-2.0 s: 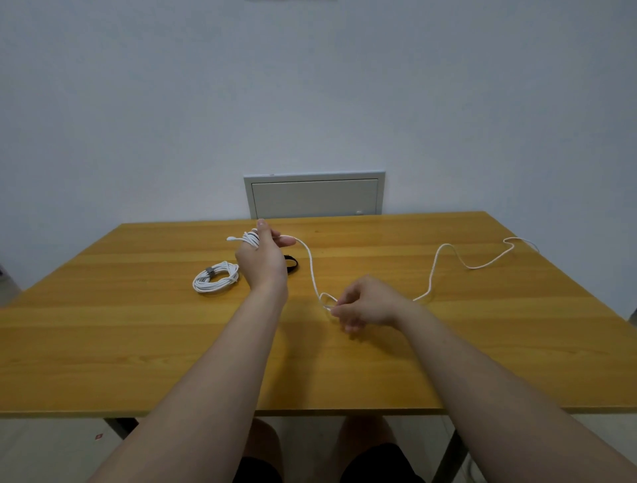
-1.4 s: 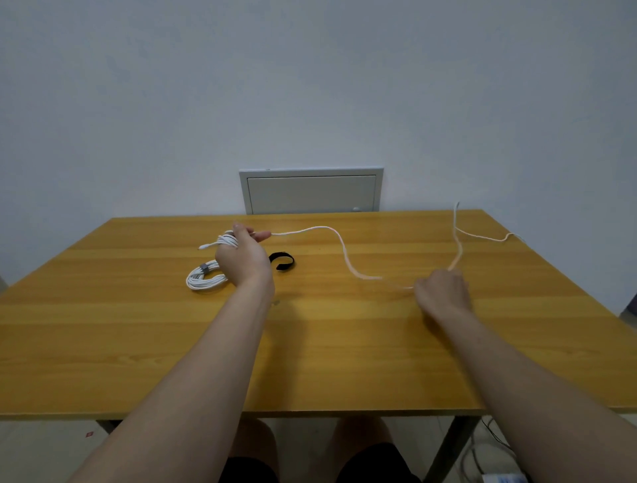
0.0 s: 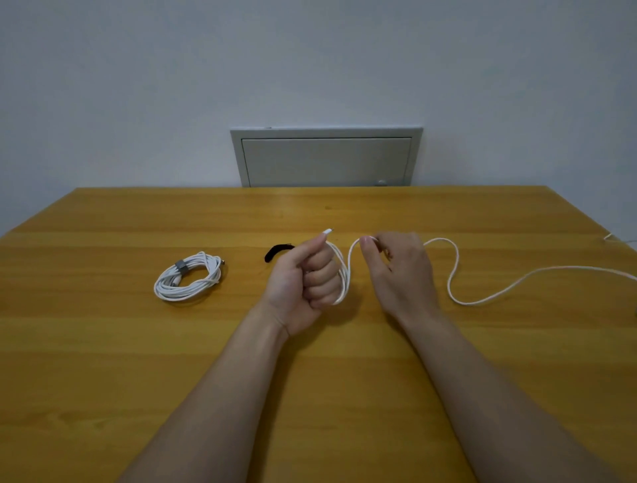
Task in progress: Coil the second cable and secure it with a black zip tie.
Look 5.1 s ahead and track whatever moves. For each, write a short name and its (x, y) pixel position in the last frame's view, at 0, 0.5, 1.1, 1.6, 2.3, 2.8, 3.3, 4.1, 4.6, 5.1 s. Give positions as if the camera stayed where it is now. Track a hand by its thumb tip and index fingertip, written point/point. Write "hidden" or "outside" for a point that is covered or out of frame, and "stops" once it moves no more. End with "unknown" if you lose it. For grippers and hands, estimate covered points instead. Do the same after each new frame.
white cable: (345, 271) (339, 264) (330, 250) (323, 247) (292, 251) (291, 253) (309, 253) (319, 266) (324, 277) (328, 279)
left hand: (329, 240)/(304, 268) (349, 269)/(356, 300) (347, 261)/(342, 285) (337, 253)/(356, 237) (306, 261)/(318, 229) (295, 252)/(308, 230) (292, 254)/(301, 242) (305, 266)/(317, 260) (314, 272)/(320, 268) (321, 284)/(326, 284)
right hand: (366, 237)/(368, 256) (360, 245)/(358, 263) (349, 256)/(336, 246) (336, 267)/(348, 264) (321, 283)/(332, 288) (333, 270)/(345, 259) (339, 267)/(351, 275) (346, 265)/(353, 267) (344, 277)/(353, 268) (345, 274)/(354, 276)

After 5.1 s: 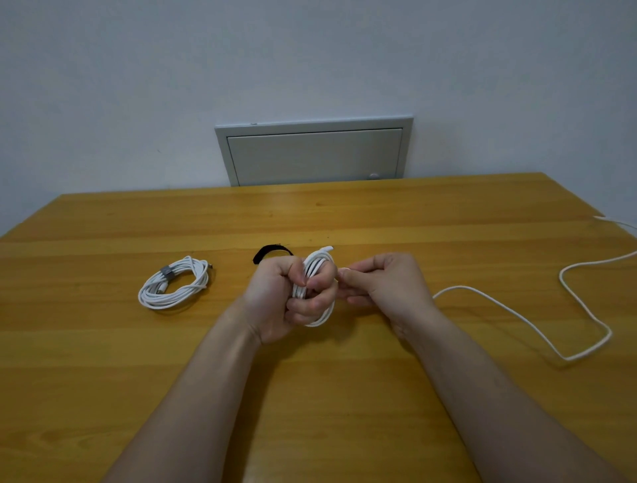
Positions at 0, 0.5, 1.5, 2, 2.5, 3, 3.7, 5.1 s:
white cable: (317, 281) (330, 281) (323, 259) (301, 243) (290, 238) (284, 252) (296, 247) (340, 285)
left hand: (308, 287)/(314, 286) (323, 303)/(320, 308) (336, 272)/(316, 289) (321, 253)/(311, 274) (303, 260)/(307, 257) (280, 235)/(277, 251) (273, 218)/(265, 250) (328, 250)/(305, 280)
right hand: (335, 274)/(344, 276) (342, 276)/(337, 278) (340, 278)/(342, 259) (340, 276)/(321, 230) (314, 283)/(316, 224) (318, 283)/(323, 294) (313, 281)/(351, 278) (336, 244)/(336, 279)

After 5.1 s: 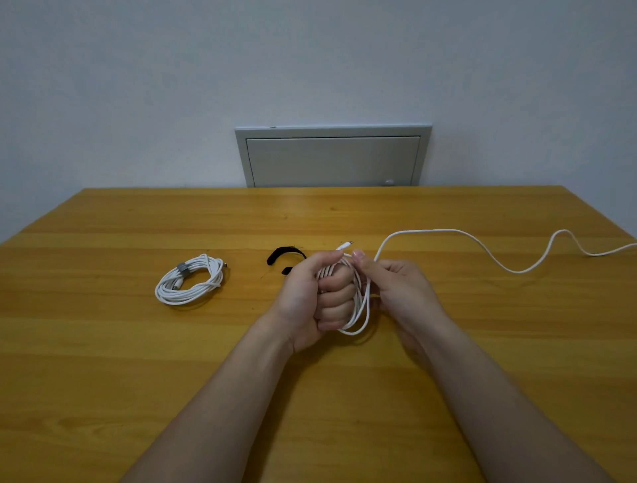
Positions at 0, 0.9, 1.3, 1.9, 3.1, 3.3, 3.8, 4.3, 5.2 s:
white cable: (353, 291) (341, 294) (341, 255) (300, 240) (332, 261) (338, 268) (350, 264) (332, 251) (292, 250)
left hand: (343, 255)/(319, 284) (358, 266)/(384, 299) (359, 252)/(374, 270) (320, 245)/(346, 242) (310, 227)/(345, 235) (317, 227)/(354, 250) (361, 266)/(377, 296) (365, 251)/(349, 269) (306, 257)/(320, 229)
right hand: (351, 250)/(349, 285) (375, 242)/(365, 266) (388, 225)/(361, 228) (346, 252)/(321, 302) (359, 266)/(360, 257) (362, 257)/(382, 249) (372, 243)/(364, 257) (378, 235)/(363, 250) (339, 260)/(331, 278)

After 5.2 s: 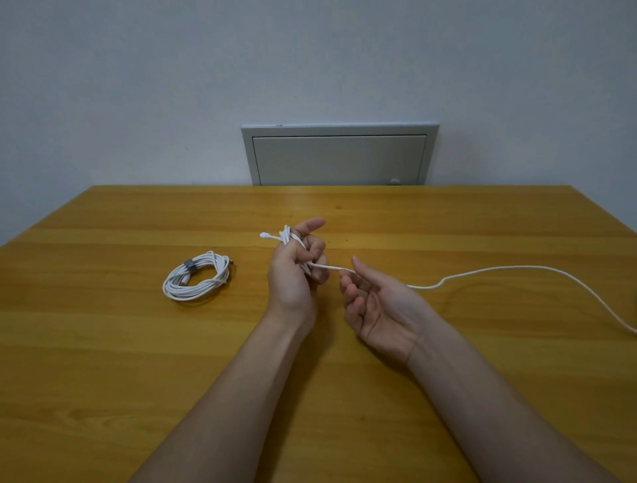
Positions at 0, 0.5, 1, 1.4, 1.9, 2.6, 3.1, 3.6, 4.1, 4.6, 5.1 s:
white cable: (299, 247) (293, 241) (300, 250) (325, 256) (351, 263) (336, 248) (315, 237) (312, 251) (304, 247) (294, 248) (345, 274)
left hand: (312, 255)/(326, 227) (308, 256)/(312, 239) (293, 247)/(299, 243) (314, 231)/(315, 250) (361, 271)/(360, 304) (354, 259)/(340, 276) (328, 243)/(339, 260) (324, 262)/(321, 242) (280, 221)/(284, 247) (272, 215)/(264, 253) (328, 228)/(304, 265)
right hand: (345, 258)/(337, 276) (373, 249)/(360, 248) (325, 288)/(331, 314) (367, 279)/(359, 265) (373, 257)/(377, 279) (365, 258)/(363, 261) (349, 286)/(334, 263) (322, 296)/(332, 307) (343, 272)/(353, 258) (474, 234)/(471, 233) (372, 233)/(365, 259)

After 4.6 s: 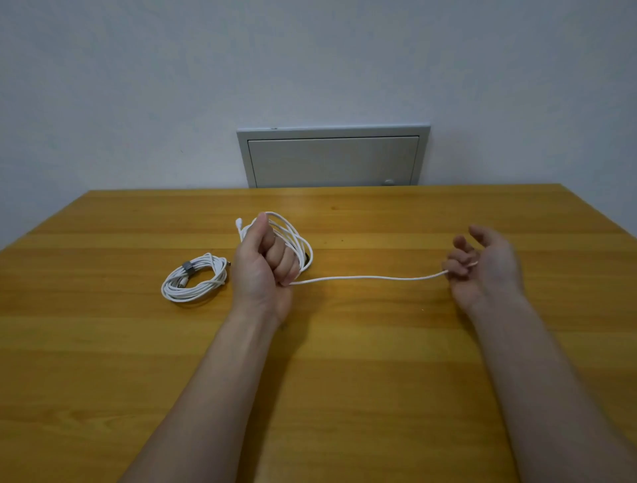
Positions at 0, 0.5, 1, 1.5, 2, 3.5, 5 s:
white cable: (290, 248) (340, 272) (350, 278) (347, 278) (339, 281) (337, 269) (345, 277)
left hand: (268, 216)/(261, 254) (322, 228)/(300, 264) (338, 239)/(316, 270) (326, 231)/(314, 267) (310, 236)/(312, 271) (308, 218)/(300, 260) (323, 223)/(339, 251)
right hand: (465, 232)/(462, 231) (365, 232)/(360, 257) (340, 266)/(332, 275) (343, 262)/(343, 270) (360, 235)/(342, 266) (364, 272)/(378, 278) (351, 294)/(338, 267)

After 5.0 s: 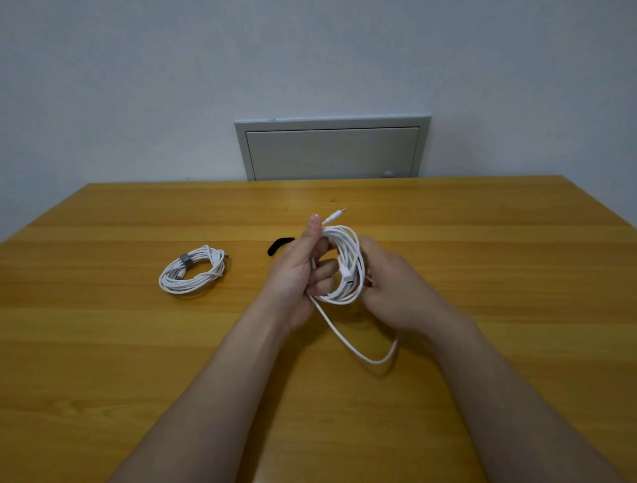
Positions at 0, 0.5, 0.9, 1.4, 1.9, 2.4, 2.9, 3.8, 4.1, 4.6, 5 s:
white cable: (341, 269) (335, 262) (335, 260) (329, 257) (315, 258) (324, 263) (337, 267) (339, 267) (339, 274) (345, 292) (342, 291)
left hand: (319, 214)/(336, 242) (307, 211)/(327, 240) (309, 212)/(330, 236) (295, 214)/(315, 235) (296, 217)/(304, 245) (310, 219)/(310, 251) (313, 218)/(324, 255) (320, 217)/(336, 255) (329, 224)/(343, 260) (348, 233)/(360, 270) (348, 231)/(364, 259)
right hand: (348, 286)/(335, 259) (328, 270)/(319, 250) (333, 254)/(331, 252) (398, 204)/(390, 205) (499, 185)/(490, 184) (507, 203)/(484, 204) (371, 245)/(360, 258) (346, 262)/(337, 256) (351, 241)/(367, 249) (338, 272)/(345, 267) (330, 284)/(332, 269)

